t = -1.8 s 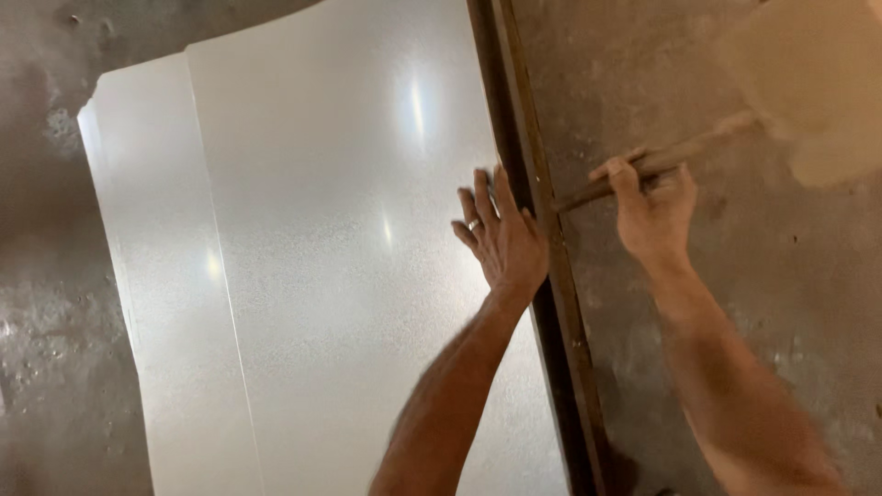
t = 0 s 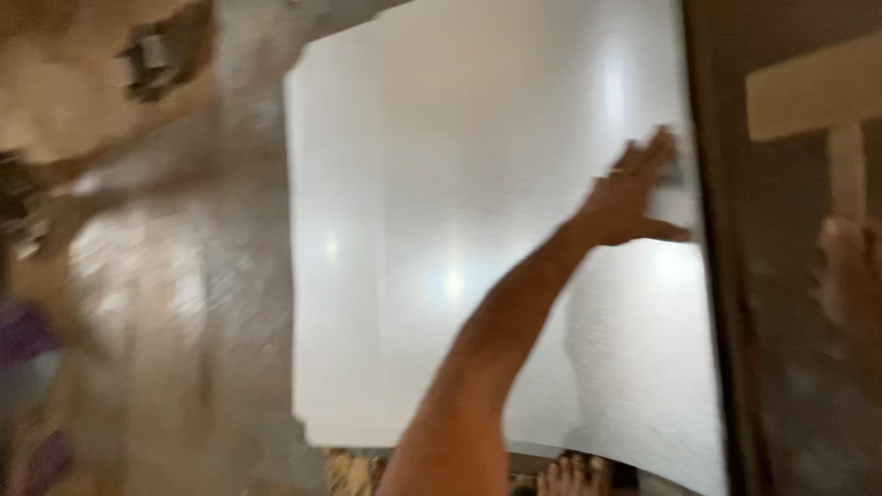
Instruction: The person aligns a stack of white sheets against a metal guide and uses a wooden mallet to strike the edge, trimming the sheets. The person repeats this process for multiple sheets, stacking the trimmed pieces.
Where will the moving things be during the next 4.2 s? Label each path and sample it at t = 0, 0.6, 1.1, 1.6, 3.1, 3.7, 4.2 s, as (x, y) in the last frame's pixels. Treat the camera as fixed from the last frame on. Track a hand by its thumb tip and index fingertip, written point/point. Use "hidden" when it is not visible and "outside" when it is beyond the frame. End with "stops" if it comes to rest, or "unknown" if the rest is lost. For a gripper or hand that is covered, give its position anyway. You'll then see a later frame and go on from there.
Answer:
wooden mallet: (841, 124) (850, 222) outside outside outside outside outside
shiny white metal sheet: (531, 227) (518, 218) (507, 223) (510, 217) (528, 222) (534, 223) (537, 252)
left hand: (700, 246)/(687, 128) (687, 248)/(668, 142) (683, 251)/(666, 143) (685, 252)/(666, 142) (656, 260)/(691, 151) (653, 290)/(689, 240) (658, 313)/(685, 267)
right hand: outside/(874, 251) (861, 313)/(838, 335) (849, 292)/(809, 314) (871, 221)/(823, 246) outside/(836, 368) outside outside

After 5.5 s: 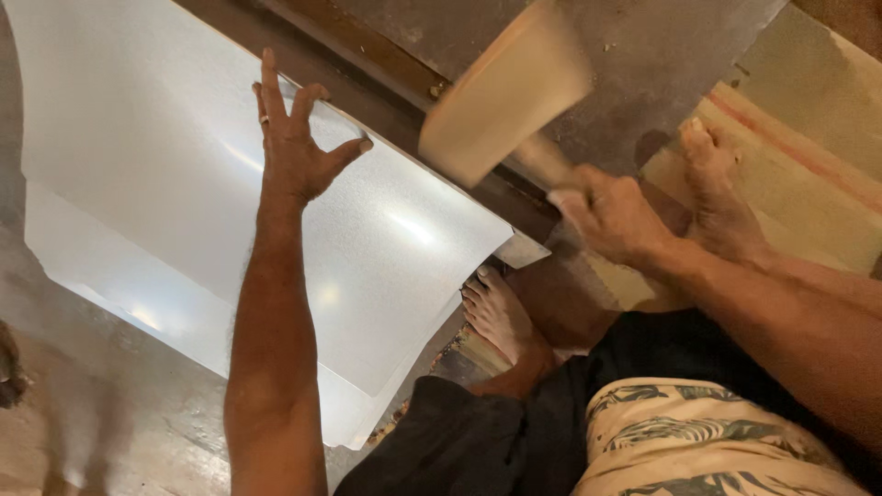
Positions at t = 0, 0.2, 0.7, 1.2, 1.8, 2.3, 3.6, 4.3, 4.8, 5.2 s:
wooden mallet: (521, 124) (627, 41) (563, 22) (523, 67) outside outside outside stops
shiny white metal sheet: (234, 193) (231, 192) (233, 195) (233, 200) (232, 212) (225, 199) (273, 191) (312, 70) (309, 67) (263, 64)
left hand: (368, 147)/(327, 102) (366, 147)/(325, 99) (364, 145)/(326, 100) (362, 140)/(327, 100) (368, 140)/(265, 59) (370, 141)/(261, 61) (296, 334)/(296, 357) (370, 277)/(400, 265) (246, 235)/(283, 219) (265, 224)/(294, 248)
right hand: (595, 163)/(601, 186) (599, 153)/(601, 184) (590, 124)/(590, 155) (556, 131)/(563, 170) (532, 95)/(527, 117) (519, 83)/(523, 116) (468, 156)/(491, 128) (541, 79)/(566, 34) (638, 171)/(615, 143) (609, 123)/(620, 87)

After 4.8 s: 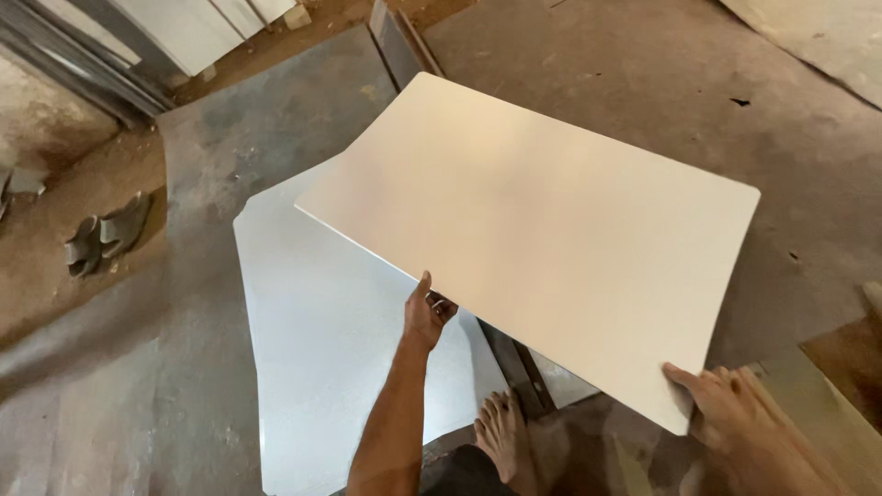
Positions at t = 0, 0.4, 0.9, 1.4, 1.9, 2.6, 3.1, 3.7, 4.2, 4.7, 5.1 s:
shiny white metal sheet: (544, 227) (521, 215) (426, 296) (408, 305) (347, 219) (420, 308) (416, 300) (417, 296) (405, 303) (412, 306) (400, 290)
shiny white metal sheet: hidden hidden hidden (587, 323) (587, 323) (386, 235) (353, 238) hidden hidden hidden hidden
left hand: (439, 273)/(456, 283) (471, 269)/(468, 293) (407, 407)/(420, 421) (394, 419)/(419, 445) (230, 448)/(258, 424) (368, 450)/(377, 453) (367, 448)/(376, 455) (363, 443)/(376, 445) (352, 441)/(364, 444) (484, 316)/(489, 304) (543, 307)/(549, 296)
right hand: (695, 390)/(683, 370) (680, 361)/(693, 347) (598, 293)/(616, 281) (544, 255)/(562, 260) (434, 184)/(448, 186) (617, 348)/(612, 340) (613, 333)/(610, 321) (617, 328)/(617, 319) (588, 337)/(586, 336) (574, 333)/(572, 329) (578, 330)/(580, 327)

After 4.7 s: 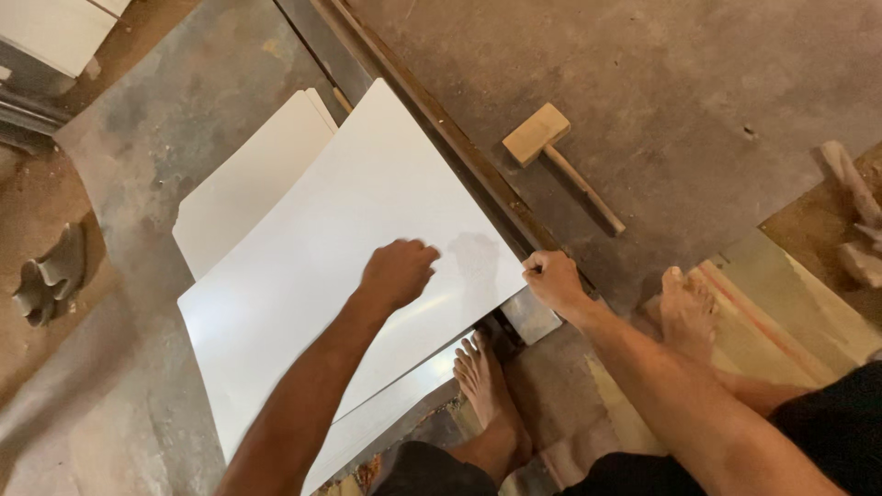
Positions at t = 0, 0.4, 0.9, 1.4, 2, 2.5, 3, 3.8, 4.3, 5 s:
wooden mallet: (547, 147) (547, 147) (563, 170) (585, 272) (564, 262) (704, 219) (604, 234) (499, 89) (422, 65) (460, 7)
shiny white metal sheet: (351, 282) (337, 268) (343, 265) (343, 275) (339, 281) (345, 268) (350, 261) (332, 267) stops
left hand: (427, 275)/(431, 261) (488, 250)/(493, 236) (494, 252)/(494, 240) (491, 248)/(491, 230) (491, 248)/(491, 230) (489, 247)/(489, 228) (489, 248)/(488, 230) (420, 119)/(385, 114) (410, 121)/(391, 111) (413, 124)/(390, 110)
right hand: (524, 268)/(523, 263) (527, 264)/(531, 259) (605, 241)/(613, 240) (622, 329)/(629, 350) (623, 317)/(643, 329) (676, 284)/(663, 322) (639, 269)/(654, 306) (512, 145)/(514, 156) (444, 101)/(449, 118) (447, 62)/(453, 73)

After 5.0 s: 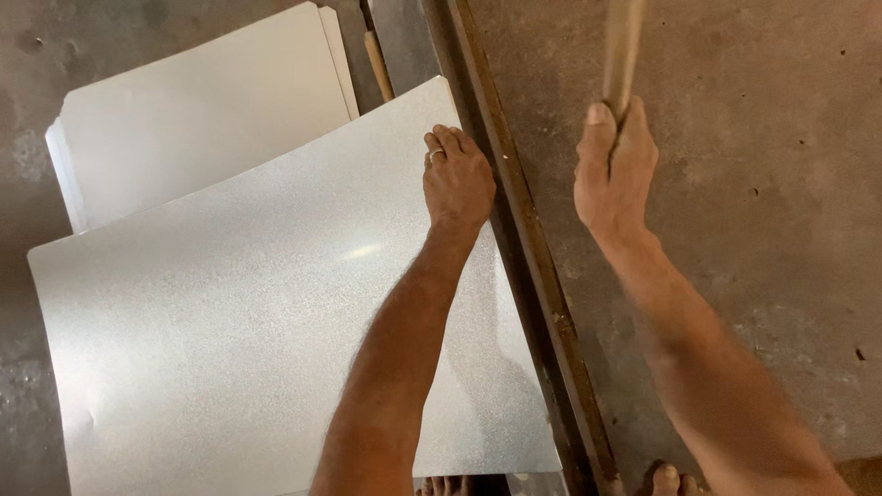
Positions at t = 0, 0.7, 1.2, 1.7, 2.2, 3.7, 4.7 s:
wooden mallet: (623, 41) (544, 68) (533, 71) (598, 118) (599, 135) (592, 170) (549, 110)
shiny white metal sheet: (296, 324) (307, 307) (301, 313) (291, 320) (297, 314) (297, 315) (291, 319)
left hand: (473, 161)/(448, 127) (469, 162)/(448, 130) (473, 160)/(449, 131) (459, 171)/(453, 141) (461, 172)/(458, 139) (457, 179)/(458, 144) (457, 180)/(456, 144)
right hand: (578, 132)/(573, 144) (555, 148)/(546, 176) (536, 149)/(531, 183) (577, 163)/(573, 173) (580, 228)/(578, 237) (586, 220)/(574, 252) (561, 156)/(551, 188)

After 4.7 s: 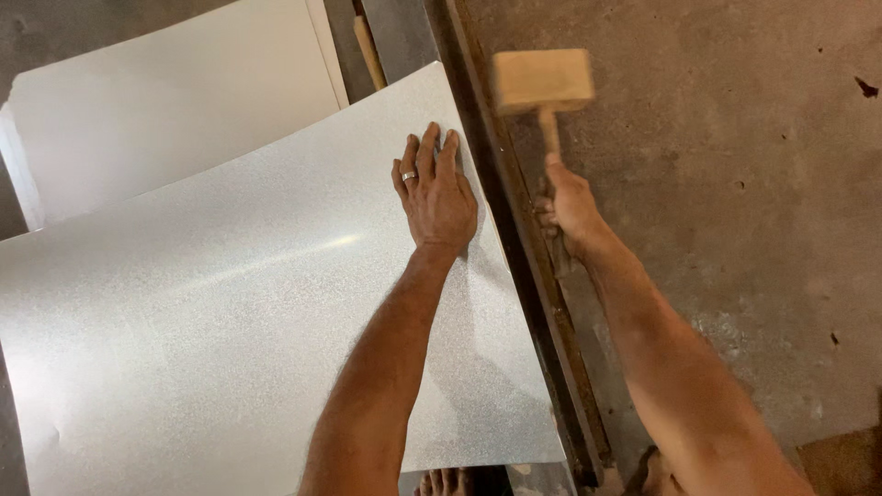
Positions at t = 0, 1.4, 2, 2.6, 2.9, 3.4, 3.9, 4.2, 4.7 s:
wooden mallet: (546, 102) (626, 313) (718, 474) (711, 430) (660, 425) (629, 356) (583, 392) (755, 396) (631, 346)
shiny white metal sheet: (283, 317) (324, 322) (344, 311) (362, 321) (358, 322) (356, 323) (359, 318) (361, 320) (353, 317)
left hand: (453, 172)/(452, 135) (483, 192)/(480, 191) (487, 205)/(476, 201) (491, 228)/(477, 221) stops
right hand: (557, 148)/(546, 181) (617, 391)/(607, 394) (669, 477)/outside (663, 475)/outside (640, 469)/outside (638, 438)/(619, 457) (599, 440)/(597, 461) (674, 431)/(636, 433) (622, 395)/(609, 420)

